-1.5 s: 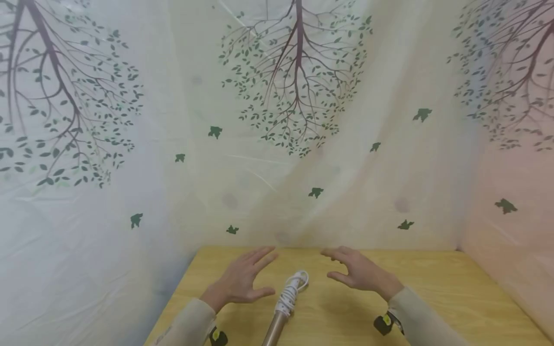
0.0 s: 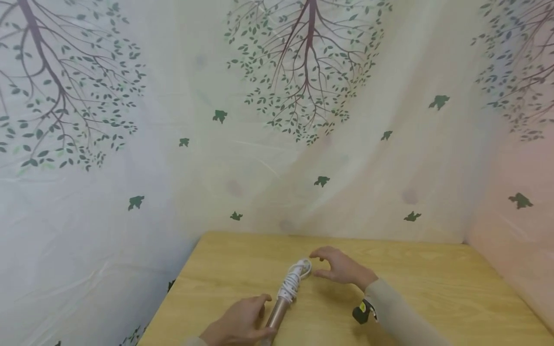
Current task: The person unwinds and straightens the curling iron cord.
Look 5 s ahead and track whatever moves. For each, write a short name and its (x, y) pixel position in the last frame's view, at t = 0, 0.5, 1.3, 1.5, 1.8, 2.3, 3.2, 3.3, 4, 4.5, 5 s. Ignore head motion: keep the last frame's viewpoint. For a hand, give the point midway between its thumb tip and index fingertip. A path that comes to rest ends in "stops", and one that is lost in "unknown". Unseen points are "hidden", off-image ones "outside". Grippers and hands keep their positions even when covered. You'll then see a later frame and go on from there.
white and gold curling iron with cord: (284, 299) (285, 298) (288, 294) (288, 292) (290, 289) (291, 290) (292, 291) (291, 291) (288, 285) (289, 284) (288, 280)
left hand: (275, 315) (280, 319) (276, 314) (273, 308) (270, 300) (269, 297) (269, 297) (270, 297) (271, 291) (271, 290) (270, 286)
right hand: (313, 265) (311, 265) (316, 271) (319, 272) (325, 274) (329, 281) (332, 290) (332, 289) (332, 286) (338, 286) (340, 282)

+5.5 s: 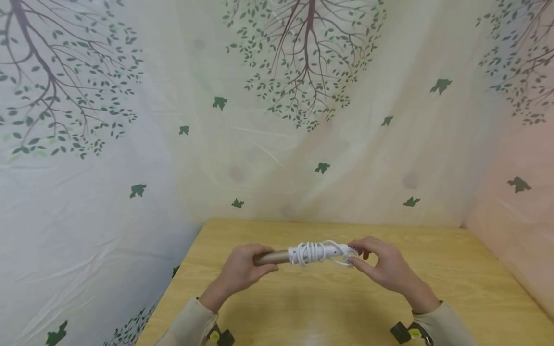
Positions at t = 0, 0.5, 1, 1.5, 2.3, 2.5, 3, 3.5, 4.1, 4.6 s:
white and gold curling iron with cord: (295, 255) (300, 249) (301, 239) stops
left hand: (278, 262) (282, 254) (282, 244) (279, 238) (278, 240) (278, 241) (280, 243) stops
right hand: (349, 254) (357, 249) (360, 241) (359, 239) (355, 246) (356, 246) (359, 245) (361, 241) (360, 235) (353, 236)

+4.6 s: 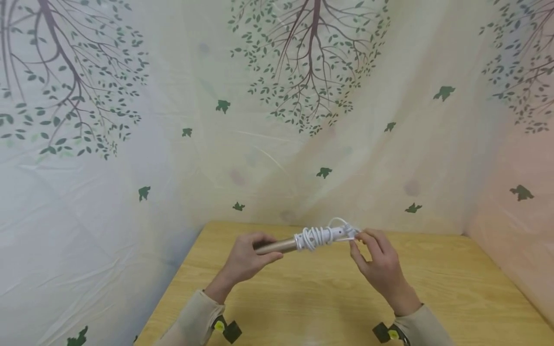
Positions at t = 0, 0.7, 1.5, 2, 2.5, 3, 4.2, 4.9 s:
right hand: (355, 241) (354, 246) (358, 249) (358, 246) (356, 252) (342, 261) (313, 271) (333, 262)

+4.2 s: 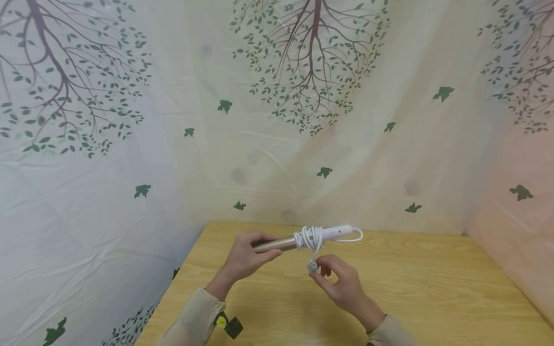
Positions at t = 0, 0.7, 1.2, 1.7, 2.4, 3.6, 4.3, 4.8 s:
white and gold curling iron with cord: (300, 239) (295, 242) (295, 247) (297, 251) (297, 252) (283, 239) (281, 242) (283, 245)
left hand: (281, 247) (275, 250) (275, 253) (276, 257) (275, 258) (263, 247) (261, 249) (264, 252)
right hand: (313, 269) (333, 260) (353, 238) (359, 233) (355, 257) (360, 292) (370, 289) (373, 265)

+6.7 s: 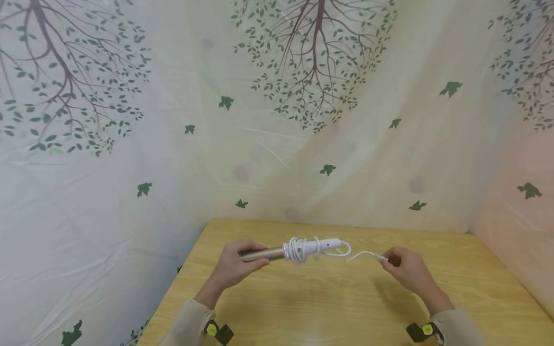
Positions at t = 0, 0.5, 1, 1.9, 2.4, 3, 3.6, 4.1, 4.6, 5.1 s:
white and gold curling iron with cord: (289, 250) (284, 247) (281, 242) (276, 244) (278, 249) (279, 254) (278, 256) (275, 252) stops
left hand: (268, 256) (265, 252) (261, 249) (257, 251) (258, 254) (259, 259) (259, 261) (256, 258) stops
right hand: (382, 261) (376, 290) (373, 304) (380, 285) (396, 247) (403, 236) (408, 249) (408, 266) (408, 275) (409, 276)

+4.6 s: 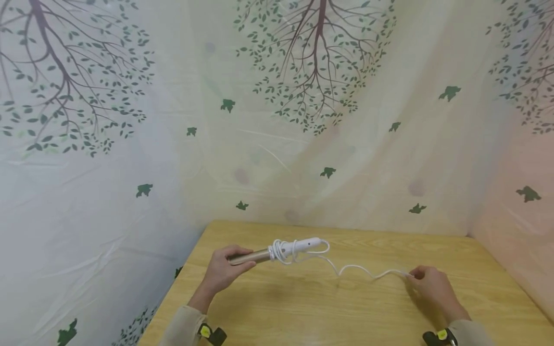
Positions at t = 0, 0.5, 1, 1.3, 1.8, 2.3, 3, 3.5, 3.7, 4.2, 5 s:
white and gold curling iron with cord: (274, 252) (276, 252) (278, 251) (277, 250) (278, 245) (281, 244) (284, 245) (285, 247) stops
left hand: (255, 258) (256, 258) (258, 257) (258, 257) (259, 252) (261, 251) (265, 253) (266, 253) (266, 255) stops
right hand: (408, 277) (409, 278) (408, 275) (397, 266) (358, 259) (324, 265) (300, 274) (297, 274) (299, 275) (306, 278) (325, 263)

